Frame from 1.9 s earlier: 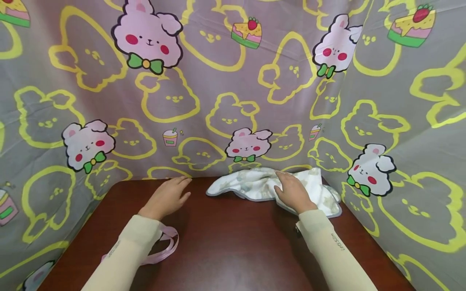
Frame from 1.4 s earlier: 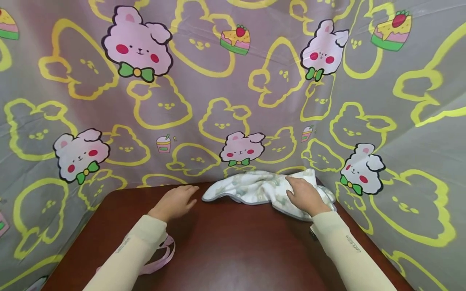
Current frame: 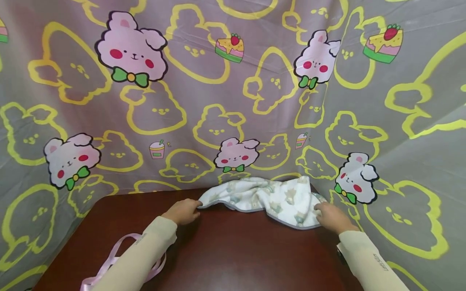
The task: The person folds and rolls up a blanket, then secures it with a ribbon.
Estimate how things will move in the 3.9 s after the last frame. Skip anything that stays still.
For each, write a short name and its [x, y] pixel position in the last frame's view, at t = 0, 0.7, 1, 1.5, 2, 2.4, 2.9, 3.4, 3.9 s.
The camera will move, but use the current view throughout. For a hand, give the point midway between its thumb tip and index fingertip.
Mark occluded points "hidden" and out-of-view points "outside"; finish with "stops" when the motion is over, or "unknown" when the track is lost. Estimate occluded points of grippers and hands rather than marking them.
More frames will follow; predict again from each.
white teddy-bear print blanket: [264, 198] [265, 197] [264, 197] [261, 200] [249, 209] [240, 208] [232, 211] [227, 208] [224, 202]
left hand: [200, 211] [206, 210] [202, 216] [190, 214] [164, 212] [145, 207] [130, 199] [111, 189] [109, 167]
right hand: [317, 215] [320, 224] [321, 223] [322, 227] unknown

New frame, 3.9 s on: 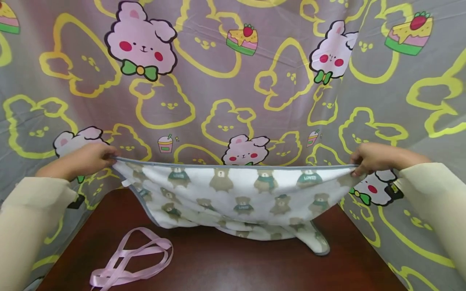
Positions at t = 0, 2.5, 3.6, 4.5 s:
white teddy-bear print blanket: [240, 199] [249, 237] [246, 232] [244, 228]
left hand: [117, 162] [123, 219] [152, 204] [161, 197]
right hand: [353, 176] [383, 220] [341, 197] [330, 200]

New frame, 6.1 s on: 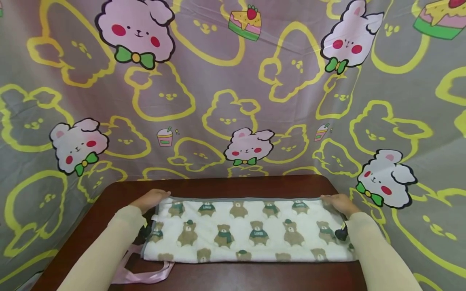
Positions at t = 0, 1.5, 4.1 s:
white teddy-bear print blanket: [246, 230] [250, 224] [255, 223]
left hand: [169, 196] [169, 190] [145, 214]
right hand: [326, 199] [340, 197] [342, 216]

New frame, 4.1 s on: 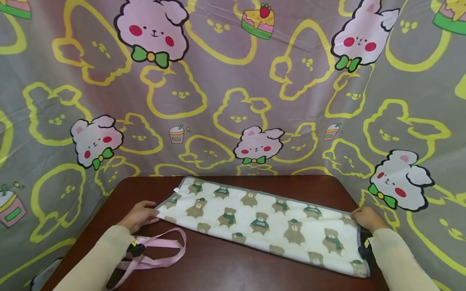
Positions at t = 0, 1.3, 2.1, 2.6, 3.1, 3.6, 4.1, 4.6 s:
left hand: [157, 210] [250, 263] [301, 283] outside [344, 290] outside [351, 274] [341, 262]
right hand: [353, 217] [342, 223] [347, 222] [347, 221] [347, 221] [345, 223] [343, 213] [348, 217]

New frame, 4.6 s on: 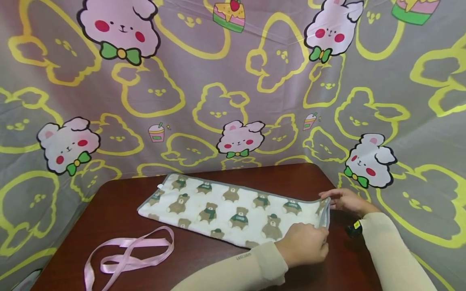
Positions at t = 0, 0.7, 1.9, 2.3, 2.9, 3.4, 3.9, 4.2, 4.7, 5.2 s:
white teddy-bear print blanket: [242, 212] [240, 212] [248, 212] [256, 211] [272, 210] [282, 209] [283, 234] [279, 225] [268, 213] [251, 212]
left hand: [322, 244] [312, 224] [326, 217] [335, 215] [352, 210] [354, 206] [306, 193] [284, 189] [253, 190] [226, 192]
right hand: [328, 202] [321, 198] [331, 178] [337, 171] [347, 152] [350, 144] [317, 141] [301, 141] [276, 143] [250, 145]

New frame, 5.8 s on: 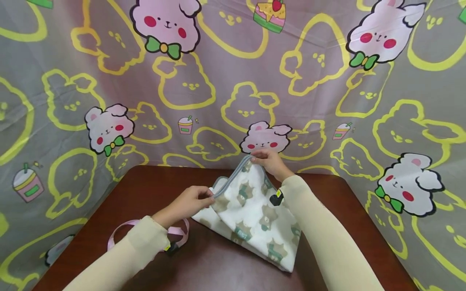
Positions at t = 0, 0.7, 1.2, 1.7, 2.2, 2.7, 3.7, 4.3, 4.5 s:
white teddy-bear print blanket: [255, 216] [242, 216] [239, 218] [243, 219] [247, 219] stops
left hand: [214, 201] [198, 204] [190, 208] [189, 211] [194, 210] [192, 209] [196, 205] stops
right hand: [251, 157] [233, 162] [229, 168] [249, 186] [285, 202] [290, 207] [292, 212] [295, 217] [295, 219]

